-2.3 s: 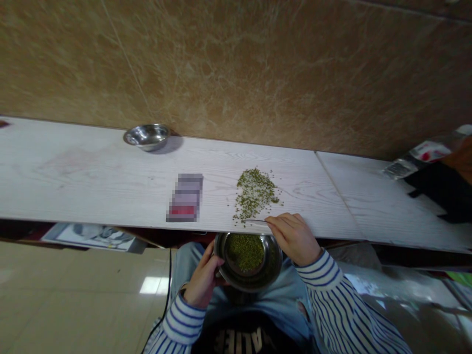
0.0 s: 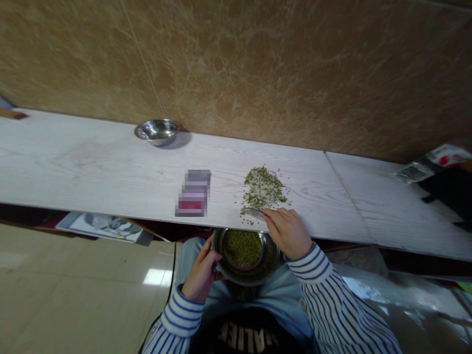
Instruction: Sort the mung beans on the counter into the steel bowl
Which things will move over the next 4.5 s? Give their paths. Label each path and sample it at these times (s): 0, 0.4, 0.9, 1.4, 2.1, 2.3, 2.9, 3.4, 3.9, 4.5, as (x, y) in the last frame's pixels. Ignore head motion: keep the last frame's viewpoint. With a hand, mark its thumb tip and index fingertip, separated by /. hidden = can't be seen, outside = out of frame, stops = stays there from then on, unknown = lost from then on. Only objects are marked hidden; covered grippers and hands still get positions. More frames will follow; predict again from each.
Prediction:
steel bowl holding mung beans: (246, 257) (244, 256) (250, 258) (255, 260) stops
small knife: (256, 213) (250, 216) (251, 229) (262, 224) (266, 202) (269, 198) (263, 202) (260, 209) (266, 215) (267, 218)
left hand: (221, 256)/(218, 234) (219, 256)/(217, 233) (226, 256)/(223, 234) (230, 258)/(227, 236) (229, 255)/(226, 236) (230, 254)/(227, 235) (230, 257)/(227, 236) stops
right hand: (266, 218)/(261, 212) (263, 220)/(256, 215) (265, 229)/(258, 226) (274, 228)/(268, 223) (275, 207)/(270, 201) (279, 202)/(275, 196) (275, 211)/(267, 204) (273, 217)/(264, 211) (278, 224)/(271, 218) (280, 227)/(273, 221)

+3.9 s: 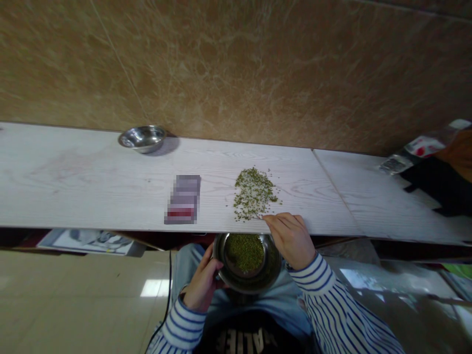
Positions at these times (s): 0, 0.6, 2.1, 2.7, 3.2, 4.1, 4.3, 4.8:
steel bowl holding mung beans: (247, 263) (247, 263) (245, 262) (245, 263) (243, 262) (234, 262) (237, 263) (240, 262)
small knife: (257, 216) (258, 219) (253, 217) (252, 218) (250, 216) (244, 227) (248, 222) (240, 233)
left hand: (222, 262)/(219, 240) (222, 264)/(217, 241) (219, 265)/(215, 242) (220, 265)/(216, 241) (218, 266)/(214, 241) (207, 264)/(205, 241) (210, 264)/(208, 240) (214, 263)/(212, 240)
right hand: (269, 224)/(262, 219) (271, 227)/(265, 222) (265, 224)/(260, 219) (265, 225)/(259, 220) (263, 224)/(258, 218) (257, 227)/(250, 225) (260, 225)/(253, 222) (253, 239)/(244, 234)

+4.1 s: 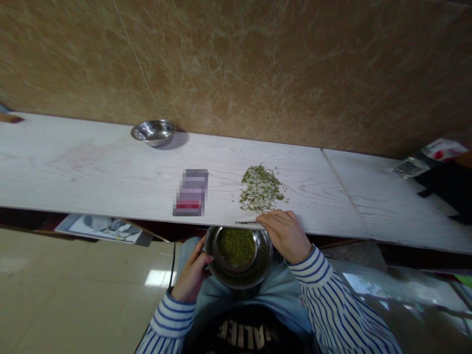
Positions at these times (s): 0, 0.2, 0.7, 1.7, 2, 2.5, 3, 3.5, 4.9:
small knife: (250, 222) (254, 218) (246, 228) (281, 215) (279, 213) (235, 202) (259, 193) (255, 166) (259, 147)
left hand: (212, 256)/(210, 234) (216, 256)/(214, 234) (219, 256)/(217, 234) (218, 260)/(215, 238) (222, 258)/(218, 237) (216, 254)/(212, 236) (223, 255)/(219, 236) (224, 255)/(219, 237) (220, 250)/(217, 238)
right hand: (263, 224)/(255, 221) (266, 221)/(259, 218) (259, 234)/(250, 229) (292, 224)/(287, 217) (289, 221)/(284, 213) (243, 208)/(241, 201) (267, 200)/(265, 194) (264, 167)/(262, 167) (265, 147)/(265, 147)

